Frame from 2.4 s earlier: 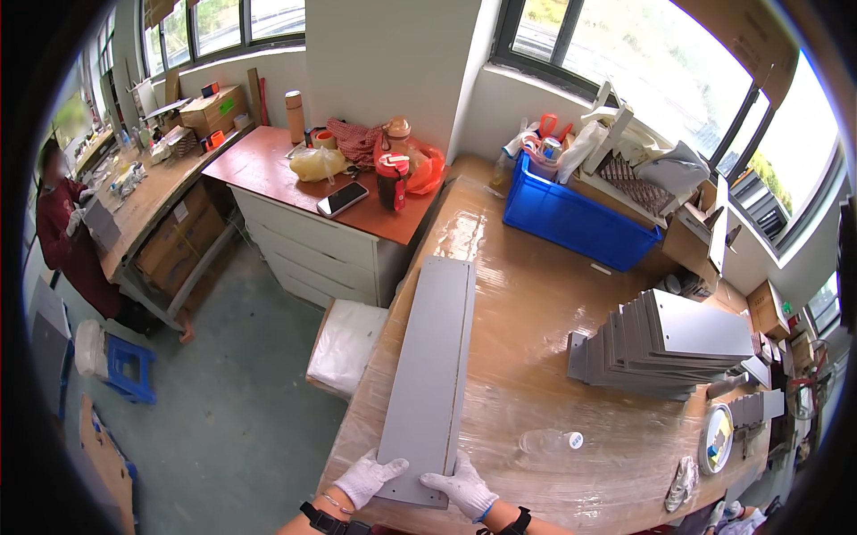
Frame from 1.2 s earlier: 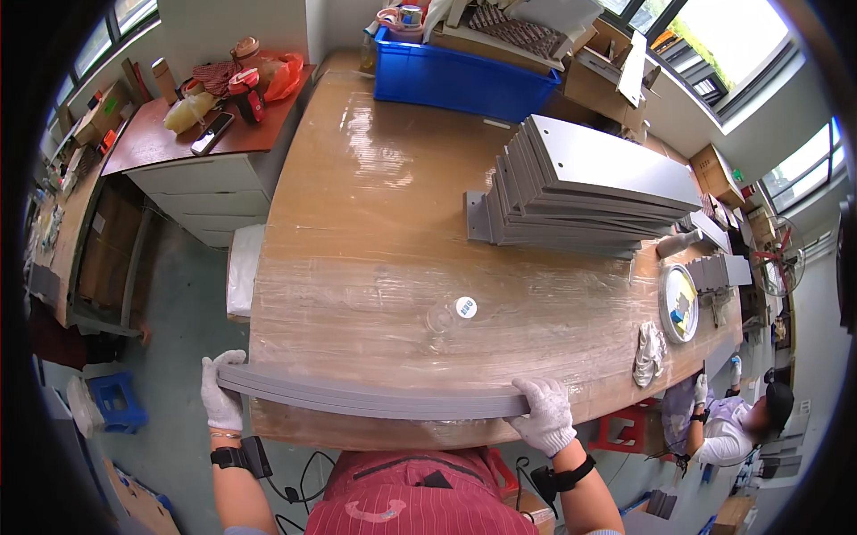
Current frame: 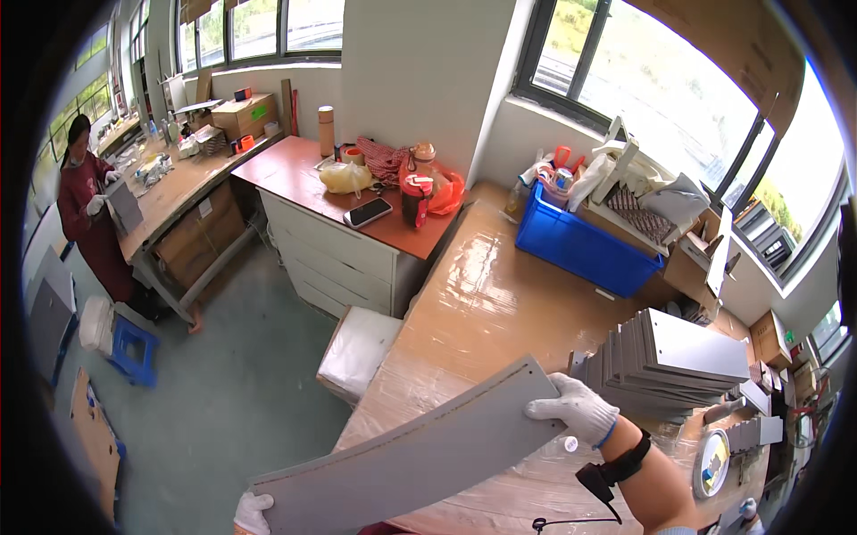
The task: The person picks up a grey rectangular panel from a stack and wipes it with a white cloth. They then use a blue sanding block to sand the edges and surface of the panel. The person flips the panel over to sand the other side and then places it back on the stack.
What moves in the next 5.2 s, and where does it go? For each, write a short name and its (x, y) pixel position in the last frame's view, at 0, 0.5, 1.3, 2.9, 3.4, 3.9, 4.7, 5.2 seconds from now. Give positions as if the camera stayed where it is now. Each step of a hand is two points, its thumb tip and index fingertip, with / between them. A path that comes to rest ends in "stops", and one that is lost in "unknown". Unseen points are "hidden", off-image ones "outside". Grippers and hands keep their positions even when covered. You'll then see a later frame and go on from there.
small bundle of grey panels: (408, 461) (382, 410) (451, 352) hidden hidden hidden (454, 345) (454, 345)
grey rectangular panel: (699, 348) (699, 348) (699, 348) (699, 348) (699, 348) (706, 352) (635, 507) (643, 498)
white cloth: (679, 504) (679, 504) (679, 504) (679, 504) (679, 504) (679, 504) (673, 497) (623, 503)
left hand: (271, 499)/(282, 483) (278, 482)/(284, 475) (406, 439)/(409, 437) unknown
right hand: (528, 410)/(531, 394) (459, 357)/(456, 355) (453, 383)/(465, 382) (656, 532)/(655, 526) outside outside (661, 503)/(674, 494) (617, 519)/(629, 498)

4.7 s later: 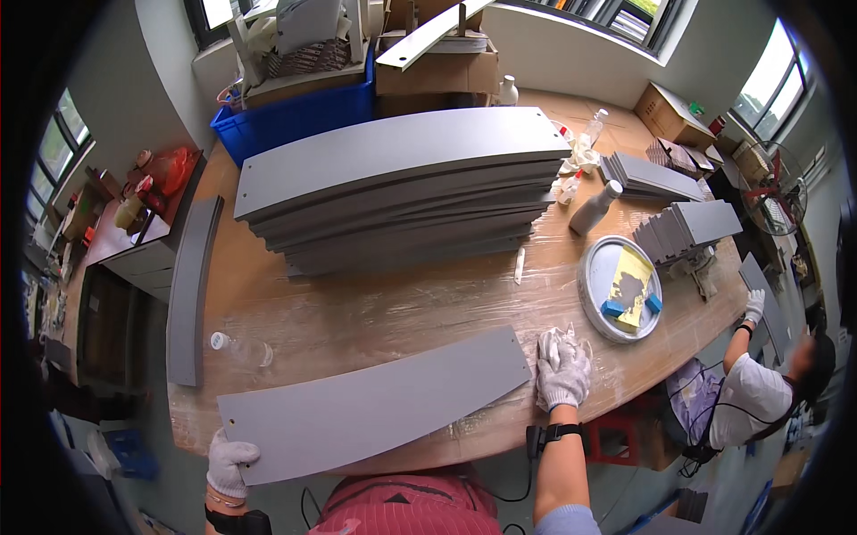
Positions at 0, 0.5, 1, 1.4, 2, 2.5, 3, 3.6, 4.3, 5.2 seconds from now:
grey rectangular panel: (379, 408) (393, 392) (388, 394) (375, 390) (386, 379) (382, 386) (419, 405) (405, 392) (402, 401) (423, 396)
white cloth: (560, 353) (330, 405) (480, 368) (553, 353) (261, 404) (563, 402) (592, 371) (366, 364) (385, 383) (585, 364)
left hand: (252, 447)/(258, 416) (245, 426)/(254, 403) (247, 419)/(254, 397) (222, 394)/(263, 386) (214, 381)/(274, 366) (246, 391)/(285, 381) (292, 450)/(310, 437) (277, 424)/(286, 395) (254, 417)/(254, 401) (241, 365)/(215, 350)
right hand: (551, 364)/(570, 345) (356, 426)/(349, 395) (483, 391)/(493, 367) (544, 339)/(549, 335) (279, 437)/(260, 403) (574, 365)/(570, 379) (608, 363)/(607, 351) (385, 391)/(390, 360) (403, 397)/(403, 374) (574, 370)/(588, 355)

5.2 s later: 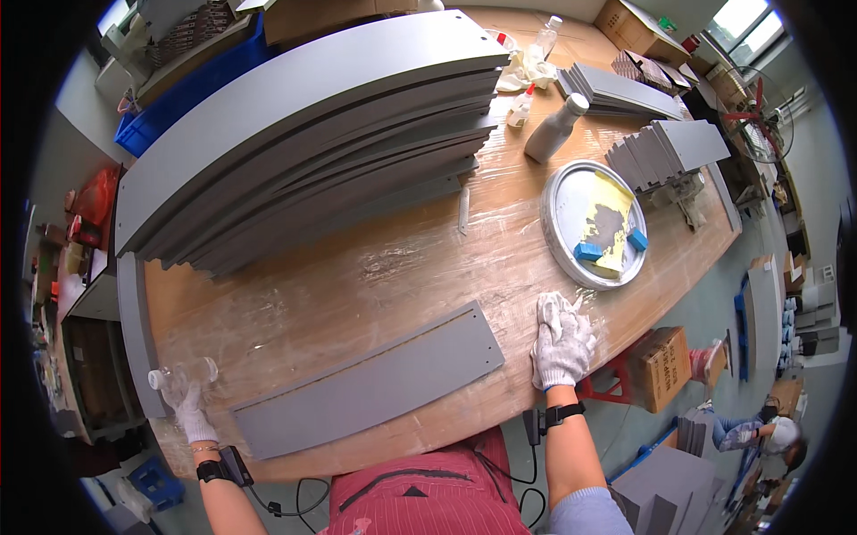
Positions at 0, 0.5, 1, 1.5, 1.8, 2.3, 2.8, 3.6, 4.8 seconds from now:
white cloth: (557, 321) (555, 320) (553, 316) (553, 315) (555, 324) (498, 351) (496, 334) (493, 325) (491, 335)
clear plastic bottle with white cap: (185, 376) (332, 395) (482, 386) (280, 325) (259, 339) stops
left hand: (195, 385)/(172, 374) (335, 423)/(332, 393) (470, 391)/(486, 397) (306, 340)/(276, 314) (284, 348)/(251, 335) (302, 385)/(296, 375) (306, 384)/(299, 375) (308, 381)/(300, 371) (300, 384)/(293, 374)
right hand: (544, 327)/(560, 308) (544, 330)/(561, 310) (544, 329)/(561, 310) (543, 328)/(561, 311) (552, 326)/(558, 314) (489, 355)/(488, 343) (494, 338)/(492, 328) (490, 328)/(488, 320) (488, 348)/(484, 334)

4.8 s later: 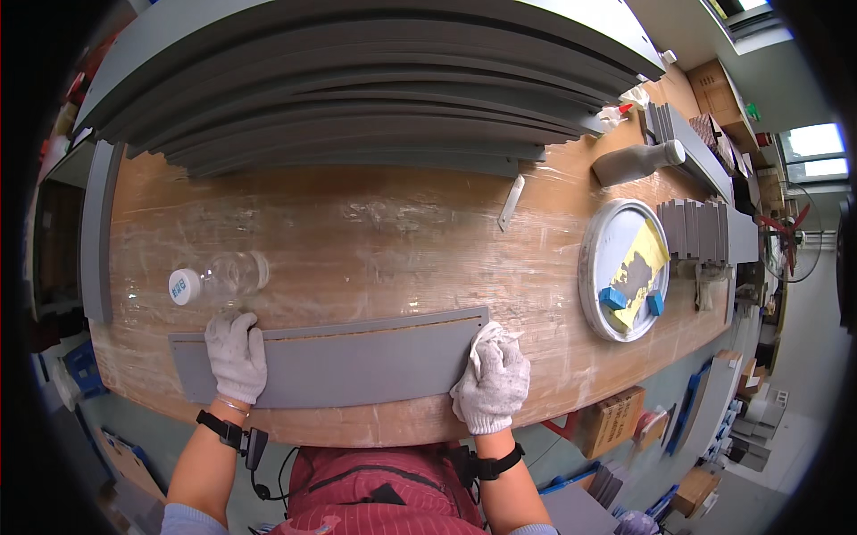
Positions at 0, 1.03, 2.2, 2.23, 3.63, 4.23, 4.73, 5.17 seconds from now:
grey rectangular panel: (332, 362) (332, 365) (356, 360) (356, 360) (336, 360) (335, 364) stops
white cloth: (487, 348) (448, 326) (550, 342) (551, 343) (495, 322) (496, 341) (487, 353) (491, 364)
clear plastic bottle with white cap: (220, 277) (220, 277) (459, 412) (460, 411) (232, 293) stops
left hand: (255, 333)/(250, 319) (252, 334)/(248, 320) (444, 409)/(458, 412) (447, 408)/(461, 412) (263, 346)/(243, 318) stops
right hand: (478, 360)/(481, 345) (431, 344)/(430, 327) (541, 348)/(551, 334) (542, 348)/(551, 334) (484, 326)/(486, 315) (488, 342)/(487, 332) (484, 352)/(485, 342) (485, 362)/(485, 351)

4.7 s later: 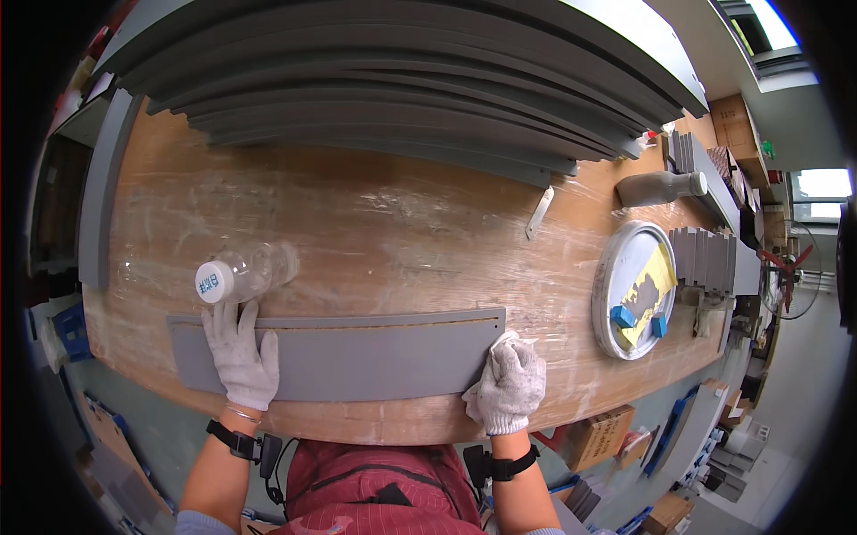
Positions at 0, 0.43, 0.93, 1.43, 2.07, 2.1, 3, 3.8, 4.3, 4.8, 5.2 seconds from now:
grey rectangular panel: (337, 357) (339, 359) (331, 355) (316, 338) (324, 337) (324, 337) (334, 331) (345, 327) (349, 320) (360, 321) (370, 328)
white cloth: (498, 358) (502, 370) (423, 343) (297, 321) (199, 336) (193, 336) (228, 372) (207, 368) (220, 372) (207, 367) (191, 340)
left hand: (268, 335)/(249, 304) (268, 336)/(249, 304) (259, 344)/(233, 315) (217, 385)/(196, 364) (218, 381)/(205, 363) (218, 380)/(204, 362) (214, 382)/(203, 365) (210, 379)/(201, 362) stops
right hand: (495, 357)/(498, 347) (495, 368)/(497, 356) (408, 356)/(408, 350) (285, 323)/(288, 313) (201, 354)/(193, 343) (195, 359)/(185, 346) (232, 388)/(220, 378) (212, 385)/(202, 377) (226, 388)/(216, 379) (211, 380)/(202, 370) (188, 351)/(182, 338)

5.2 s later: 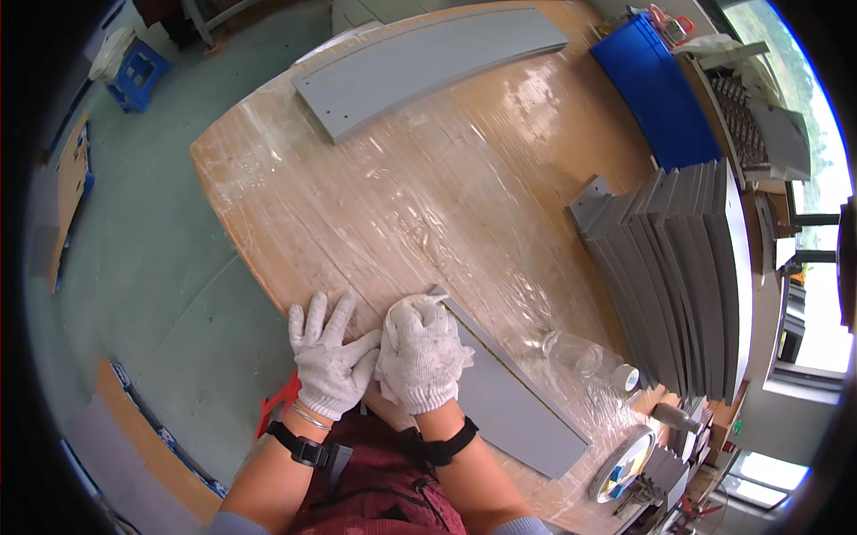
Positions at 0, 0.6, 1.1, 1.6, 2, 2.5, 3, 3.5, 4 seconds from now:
grey rectangular panel: (493, 395) (455, 392) (445, 389) (442, 380) (464, 411) (428, 393) (433, 402) (445, 407) (461, 414)
white cloth: (418, 321) (537, 428) (539, 504) (544, 472) (555, 490) (562, 466) (568, 480) (554, 458) (437, 402)
left hand: (375, 353)/(372, 334) (341, 336)/(337, 314) (306, 305)/(314, 285) (361, 258)/(353, 248) (367, 308)/(420, 270) (382, 324)/(386, 308) (386, 333)/(388, 317) (377, 307)/(386, 316) (374, 292)/(407, 329)
right hand: (397, 324)/(401, 307) (532, 419)/(543, 412) (561, 491)/(563, 492) (564, 452)/(568, 448) (578, 485)/(581, 474) (549, 446)/(557, 447) (558, 464)/(569, 462) (532, 453)/(543, 446) (400, 430)/(401, 416)

